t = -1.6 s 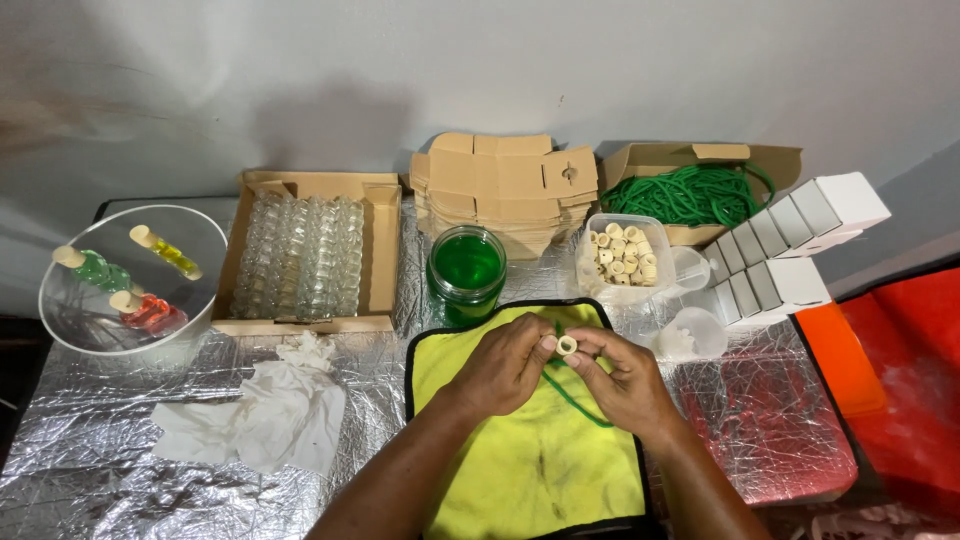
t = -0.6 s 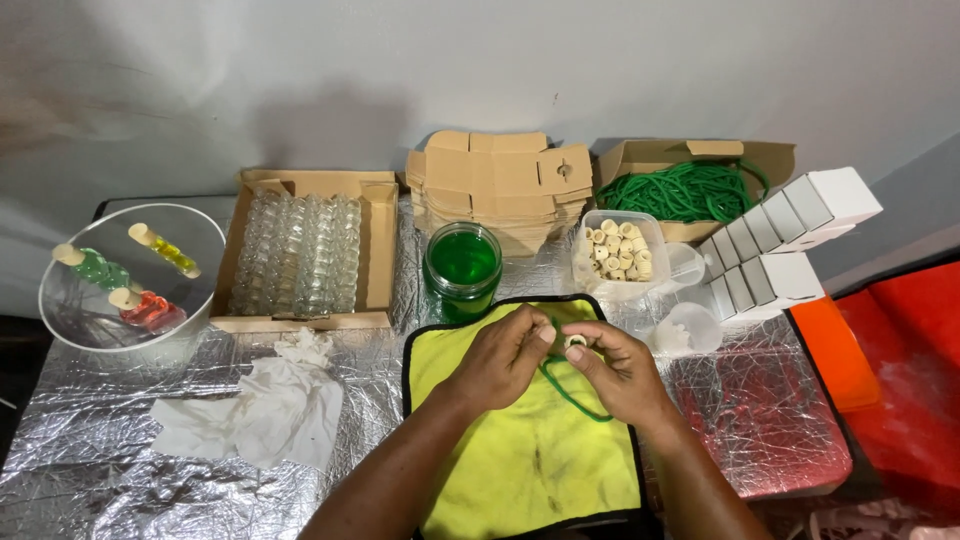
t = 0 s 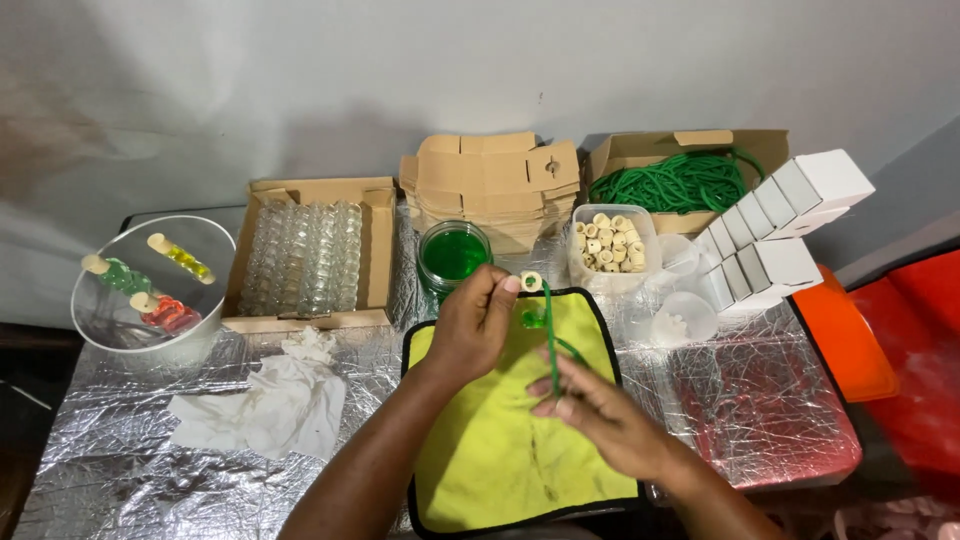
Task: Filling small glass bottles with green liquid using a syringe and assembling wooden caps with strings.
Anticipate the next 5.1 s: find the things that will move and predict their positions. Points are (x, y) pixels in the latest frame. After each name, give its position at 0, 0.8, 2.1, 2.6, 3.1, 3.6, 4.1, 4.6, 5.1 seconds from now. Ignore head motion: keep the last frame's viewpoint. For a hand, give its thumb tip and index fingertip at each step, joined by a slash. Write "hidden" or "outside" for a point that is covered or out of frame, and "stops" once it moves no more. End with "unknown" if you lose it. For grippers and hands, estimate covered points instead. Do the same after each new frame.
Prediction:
wooden cap: (531, 280) (558, 326) (579, 318) stops
green string: (550, 342) (517, 421) (525, 403) (533, 388) (546, 381) (564, 374) (576, 362) (580, 353) (582, 347)
left hand: (513, 283)/(507, 302) (537, 315)/(539, 330) (574, 296)/(573, 297) (570, 281)/(574, 280) (564, 271)/(565, 269) (558, 254)/(558, 254) (544, 241)/(544, 239) (531, 227)/(532, 225) (517, 218)/(520, 209)
right hand: (556, 403)/(540, 350) (555, 332)/(543, 305) (591, 306)/(573, 311) stops

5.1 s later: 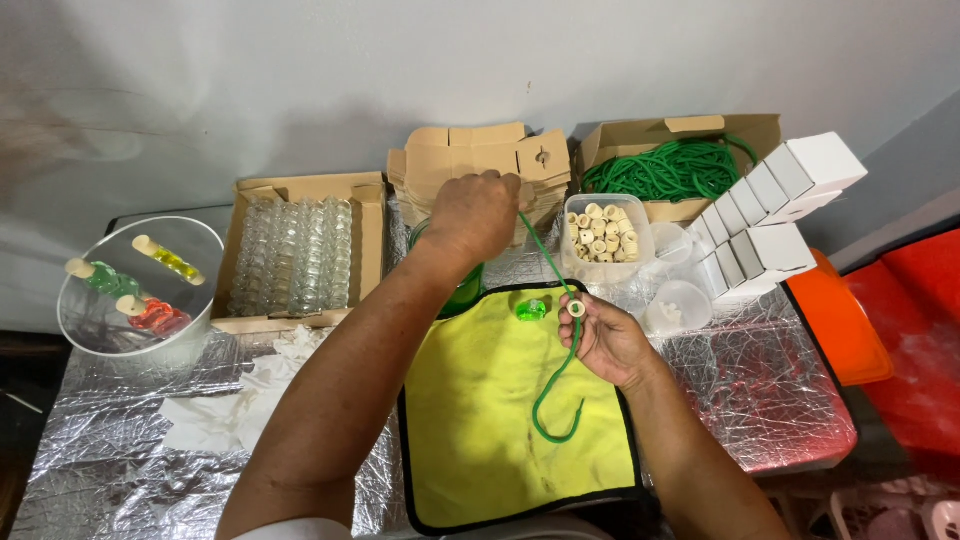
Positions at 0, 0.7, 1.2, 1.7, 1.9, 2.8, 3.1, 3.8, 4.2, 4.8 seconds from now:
wooden cap: (576, 307) (577, 309) (580, 308) (589, 295) (589, 296) (587, 307) (587, 305) (601, 283) (599, 281) (595, 297)
green string: (576, 336) (578, 330) (579, 326) (584, 324) (583, 323) (585, 329) (585, 327) (602, 312) (596, 323) (588, 330)
left hand: (507, 207)/(511, 198) (495, 195)/(495, 190) (488, 193)/(487, 191) (497, 350)/(491, 353) (504, 382)/(501, 386) (485, 204)/(474, 213) (468, 204)/(459, 213) (547, 309)/(544, 273) (575, 281)/(573, 289) (555, 263)/(561, 277)
right hand: (587, 300)/(561, 298) (587, 301)/(562, 299) (590, 300)/(564, 298) (600, 291)/(577, 285) (600, 291)/(577, 284) (597, 297)/(573, 296) (596, 297)/(573, 296) (614, 270)/(586, 268) (614, 266)/(585, 267) (607, 285)/(580, 287)

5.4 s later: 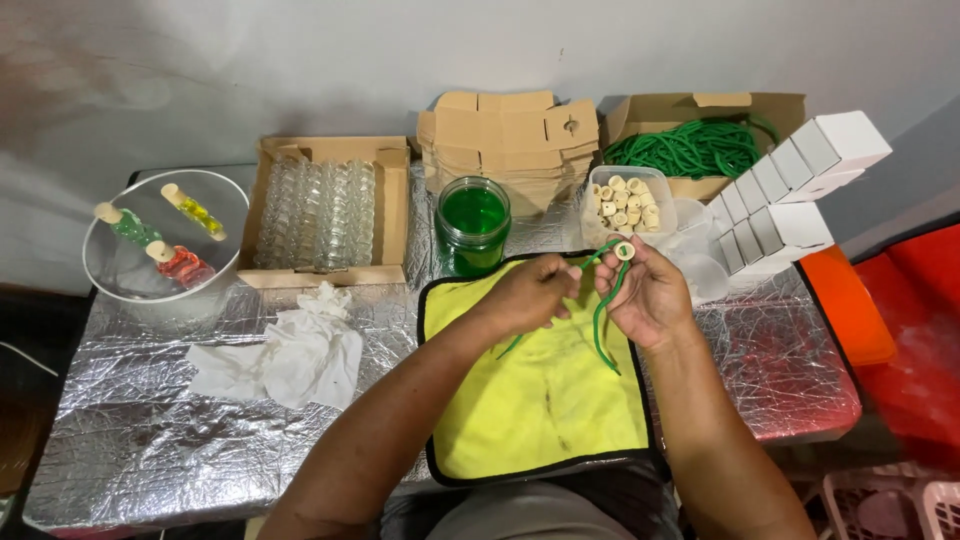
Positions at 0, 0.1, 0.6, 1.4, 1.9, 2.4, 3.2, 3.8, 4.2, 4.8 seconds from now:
wooden cap: (624, 251) (629, 245) (634, 229) (616, 260) (596, 287) (581, 304) (576, 319) stops
green string: (617, 280) (619, 278) (624, 263) (610, 283) (596, 308) (594, 326) (588, 339) stops
left hand: (570, 277)/(577, 283) (583, 288)/(589, 295) (595, 277)/(599, 287) (535, 257)/(539, 261) (581, 304)/(592, 256) (587, 320)/(594, 284) (583, 330)/(578, 305) stops
right hand: (636, 242)/(609, 239) (640, 237)/(614, 234) (645, 225)/(623, 221) (627, 250)/(604, 248) (605, 270)/(584, 271) (604, 281)/(591, 292) (603, 212)/(613, 232) (617, 233)/(634, 240) (629, 243)/(634, 224) (629, 224)/(621, 229)

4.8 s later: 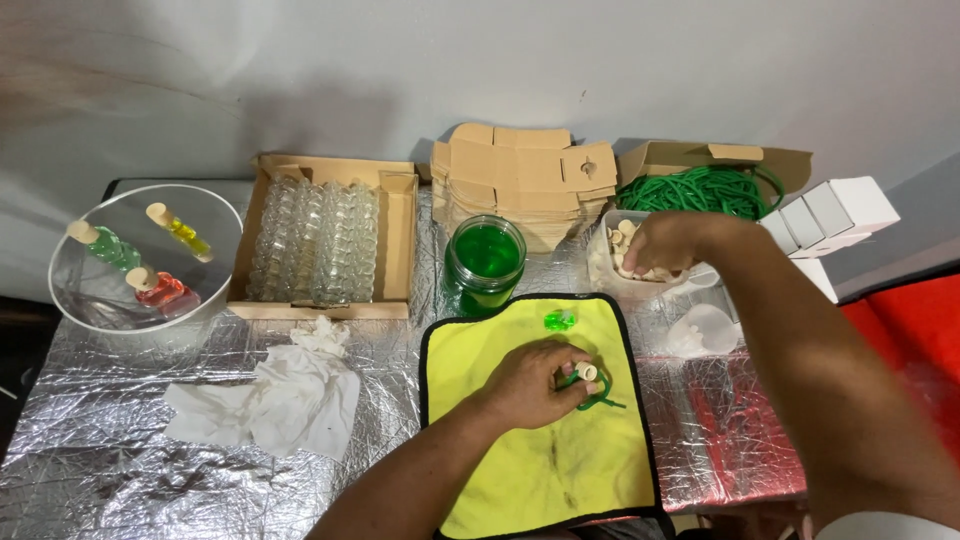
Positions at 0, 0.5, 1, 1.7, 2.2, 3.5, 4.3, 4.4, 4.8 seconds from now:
right hand: (639, 268)/(629, 271) (676, 215)/(660, 214) (616, 261)/(613, 262) (617, 275)/(621, 278) (617, 273)/(613, 269) (668, 224)/(665, 212) (616, 259)/(620, 279) (615, 259)/(619, 278) (631, 288)/(635, 292)

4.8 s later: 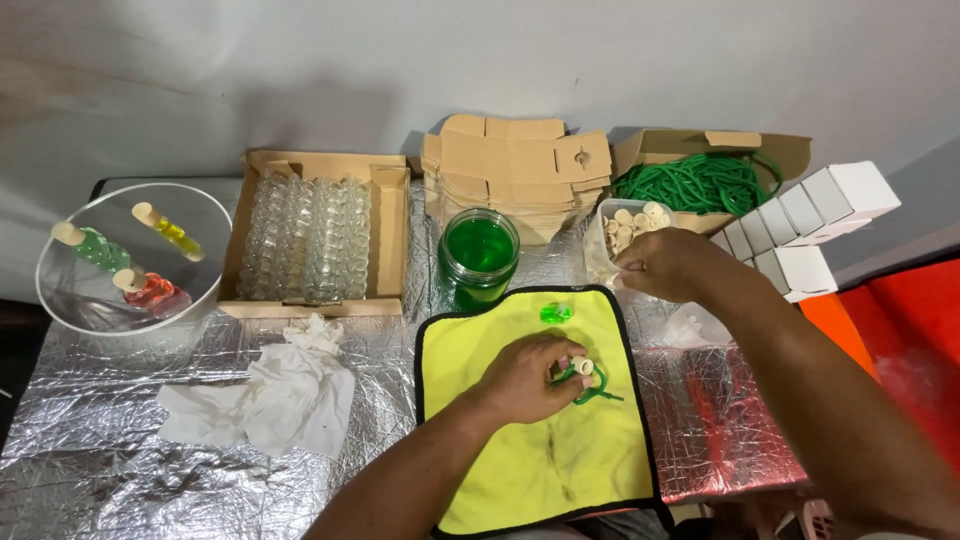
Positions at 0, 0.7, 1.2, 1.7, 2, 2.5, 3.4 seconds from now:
wooden cap: (583, 364) (584, 370) (584, 367) (589, 409) (586, 402) (577, 386) (577, 384)
green string: (598, 387) (596, 390) (593, 391) (600, 425) (596, 427) (595, 409) (595, 406)
left hand: (587, 379)/(586, 354) (588, 384)/(587, 360) (589, 382)/(596, 361) (592, 423)/(591, 396) (589, 418)/(589, 393) (577, 403)/(578, 377) (579, 396)/(580, 372)
right hand: (626, 280)/(630, 284) (631, 272)/(627, 277) (603, 480)/(597, 454) (591, 539)/(600, 535) (652, 463)/(631, 452) (608, 228)/(624, 271) (593, 231)/(626, 267)

